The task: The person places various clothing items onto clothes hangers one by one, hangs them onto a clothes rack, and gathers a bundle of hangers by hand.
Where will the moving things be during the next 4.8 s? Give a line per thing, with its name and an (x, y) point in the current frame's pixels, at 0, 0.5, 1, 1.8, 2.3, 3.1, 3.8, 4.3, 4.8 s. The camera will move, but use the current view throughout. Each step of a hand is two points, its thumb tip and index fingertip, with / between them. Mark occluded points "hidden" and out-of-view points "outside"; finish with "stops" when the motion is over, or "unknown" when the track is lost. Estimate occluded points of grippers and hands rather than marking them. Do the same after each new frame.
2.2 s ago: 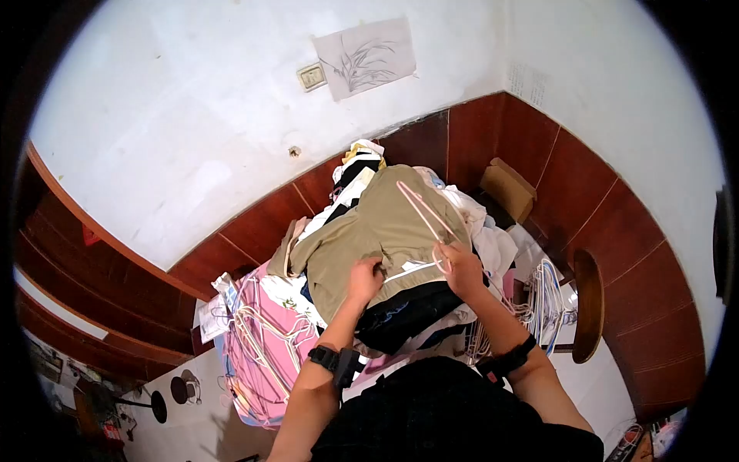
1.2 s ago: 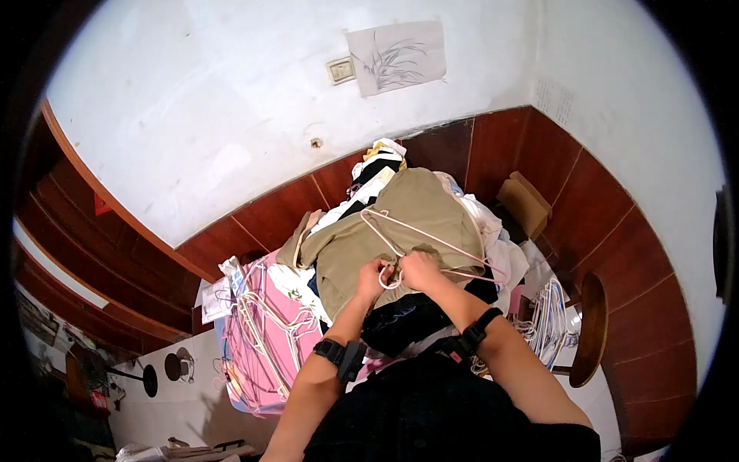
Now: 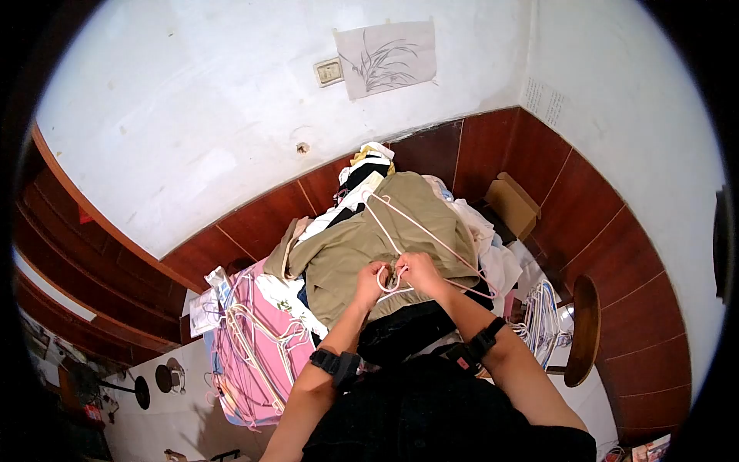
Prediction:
olive khaki trousers: (381, 237) (379, 234) (378, 233) (378, 235) (382, 233) (393, 230) (412, 232) (406, 335) outside
pink plastic hanger: (423, 246) (421, 242) (421, 240) (419, 237) (429, 239) (460, 243) (480, 258) (467, 267) outside
left hand: (386, 266)/(390, 267) (393, 270)/(391, 270) (395, 271)/(392, 270) (394, 274)/(393, 267) (401, 274)/(396, 263) (380, 269)/(378, 271) (368, 250)/(371, 242) (393, 423)/(390, 401) outside
right hand: (399, 268)/(400, 264) (395, 266)/(399, 263) (398, 263)/(404, 255) (399, 264)/(405, 253) (407, 264)/(400, 259) (441, 276)/(451, 262) (459, 296)/(469, 274) (432, 318)/(441, 293) outside

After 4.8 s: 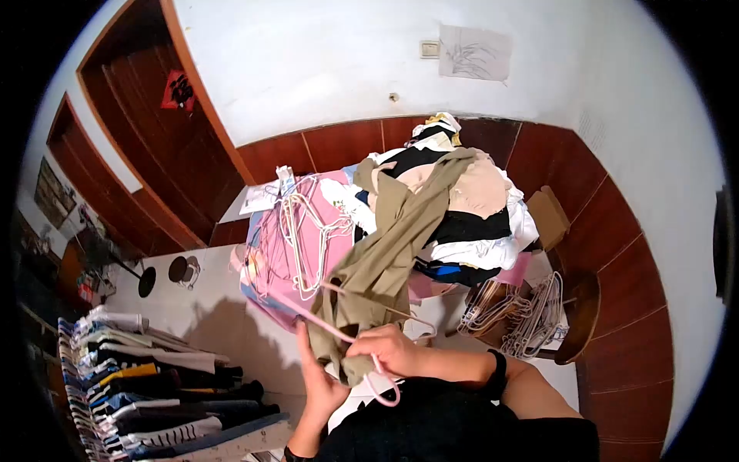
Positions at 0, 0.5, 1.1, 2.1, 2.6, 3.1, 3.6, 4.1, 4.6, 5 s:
olive khaki trousers: (375, 266) (315, 342) (304, 432) (348, 404) (344, 405) (344, 381) (315, 404) (331, 409) (330, 404) (316, 417)
pink plastic hanger: (341, 320) (294, 339) (337, 376) (343, 300) (355, 373) (325, 352) (294, 339) (289, 384) (281, 389) (256, 400)
left hand: (362, 361)/(332, 325) (242, 457)/(246, 448) outside (263, 449)/(268, 442) (285, 404)/(288, 402) (293, 396)/(287, 384) (241, 422)/(234, 415) (253, 461)/(249, 454) outside/(248, 459) outside
right hand: (356, 348)/(353, 342) (334, 380)/(315, 374) (364, 388)/(349, 391) (359, 303)/(354, 302) (379, 347)/(366, 353) (322, 339)/(315, 318) (372, 356)/(357, 350) (380, 308)/(376, 305) (389, 315)/(386, 290) (367, 315)/(341, 282)

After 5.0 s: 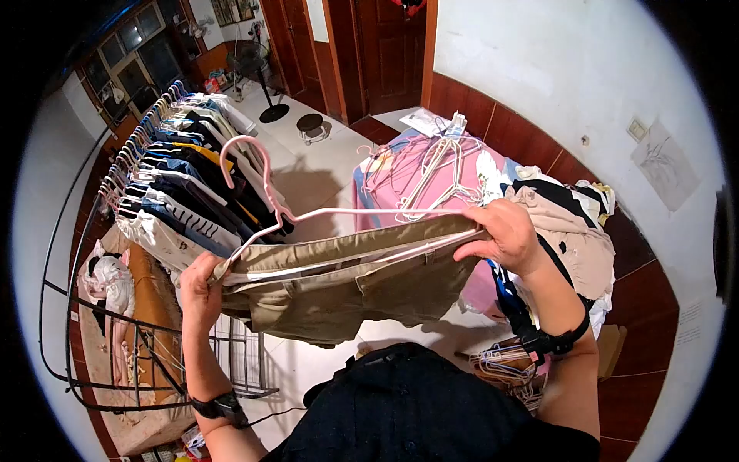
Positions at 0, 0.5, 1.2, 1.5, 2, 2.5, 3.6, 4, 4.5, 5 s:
olive khaki trousers: (346, 289) (329, 288) (356, 266) (369, 261) (376, 261) (371, 323) (166, 277) (135, 229) (115, 255) (133, 282)
pink plastic hanger: (318, 233) (320, 216) (362, 173) (363, 164) (327, 185) (352, 303) (181, 182) (139, 100) (119, 147) (156, 266)
left hand: (225, 270)/(224, 265) (237, 250)/(238, 245) (259, 223)/(256, 214) (248, 209)/(241, 201) (226, 234)/(218, 229) (305, 343)/(301, 325) (179, 273)/(137, 269) (258, 305)/(256, 284) (272, 310)/(273, 291) (150, 299)/(129, 287)
right hand: (461, 254)/(471, 210) (424, 214)/(452, 197) (456, 173)/(482, 153) (471, 192)/(480, 156) (456, 171)/(446, 155) (447, 264)/(429, 254) (286, 150)/(289, 147) (212, 66)/(221, 69) (159, 132)/(169, 133) (191, 227)/(192, 223)

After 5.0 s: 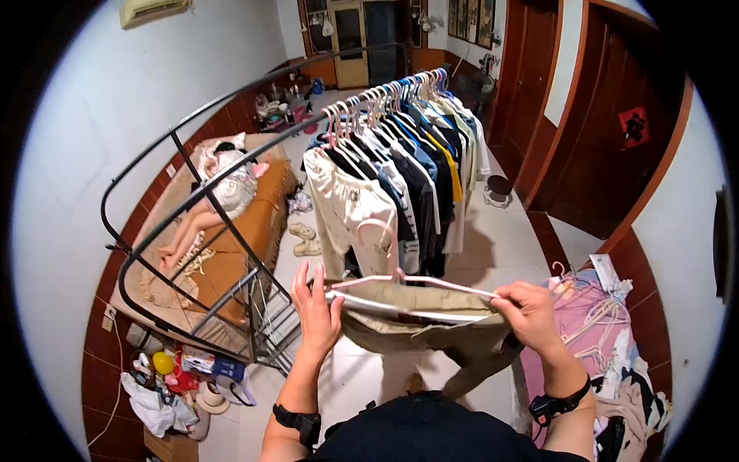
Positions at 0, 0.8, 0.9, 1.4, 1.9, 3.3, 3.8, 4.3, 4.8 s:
olive khaki trousers: (421, 329) (360, 281) (357, 272) (353, 241) (352, 248) (359, 248) stops
pink plastic hanger: (402, 286) (357, 201) (348, 189) (329, 161) (335, 166) hidden hidden hidden hidden
left hand: (339, 294)/(324, 265) (310, 183)/(314, 174) (306, 171)/(310, 163) (309, 151)/(309, 148) (312, 158)/(313, 148) (549, 376)/(564, 377) (594, 429)/(603, 427) (624, 426)/(632, 424) (637, 428)/(639, 428)
right hand: (498, 299)/(498, 293) (434, 241)/(424, 212) (418, 224)/(410, 196) (367, 182)/(364, 160) (373, 199)/(364, 172) outside outside outside outside

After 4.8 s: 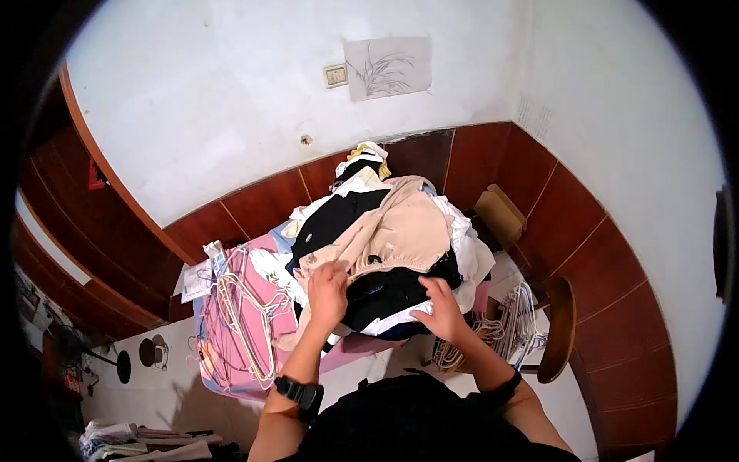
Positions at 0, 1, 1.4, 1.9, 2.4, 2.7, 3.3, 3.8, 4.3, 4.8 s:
beige sweatpants: (393, 234) (393, 337) (323, 444) outside outside outside outside outside (219, 402) (215, 365)
left hand: (346, 280)/(347, 274) (365, 443)/(348, 449) outside outside outside outside outside outside (211, 416)/(211, 408) (206, 370)/(209, 359)
right hand: (414, 313)/(420, 281) (389, 426)/(374, 429) (332, 430)/(315, 429) outside (234, 458)/(240, 458) (217, 439)/(211, 439) outside (235, 444)/(231, 443) (273, 320)/(278, 318) (269, 308)/(273, 312)

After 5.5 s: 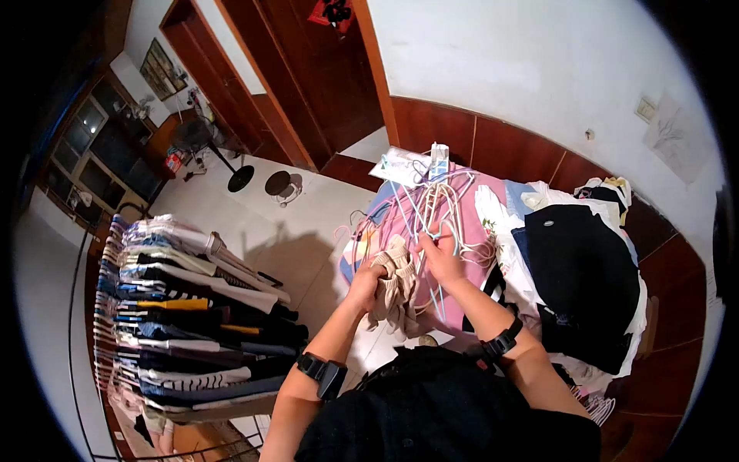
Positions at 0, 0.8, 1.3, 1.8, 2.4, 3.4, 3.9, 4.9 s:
beige sweatpants: (395, 283) (320, 420) (345, 431) (355, 428) (348, 422) (384, 436) (383, 444) (385, 430)
light blue plastic hanger: (425, 248) (347, 395) (342, 360) (360, 401) (388, 366) (375, 413) (403, 397) (368, 410)
left hand: (387, 268)/(396, 255) (301, 400)/(305, 389) (327, 416)/(338, 406) (329, 417)/(340, 406) (301, 423)/(307, 412) (356, 430)/(359, 419) (345, 430)/(345, 421) (311, 436)/(313, 431)
right hand: (422, 232)/(425, 224) (332, 375)/(361, 363) (356, 391)/(347, 378) (357, 413)/(354, 401) (392, 376)/(397, 364) (377, 414)/(374, 404) (403, 429)/(396, 420) (463, 371)/(460, 372)

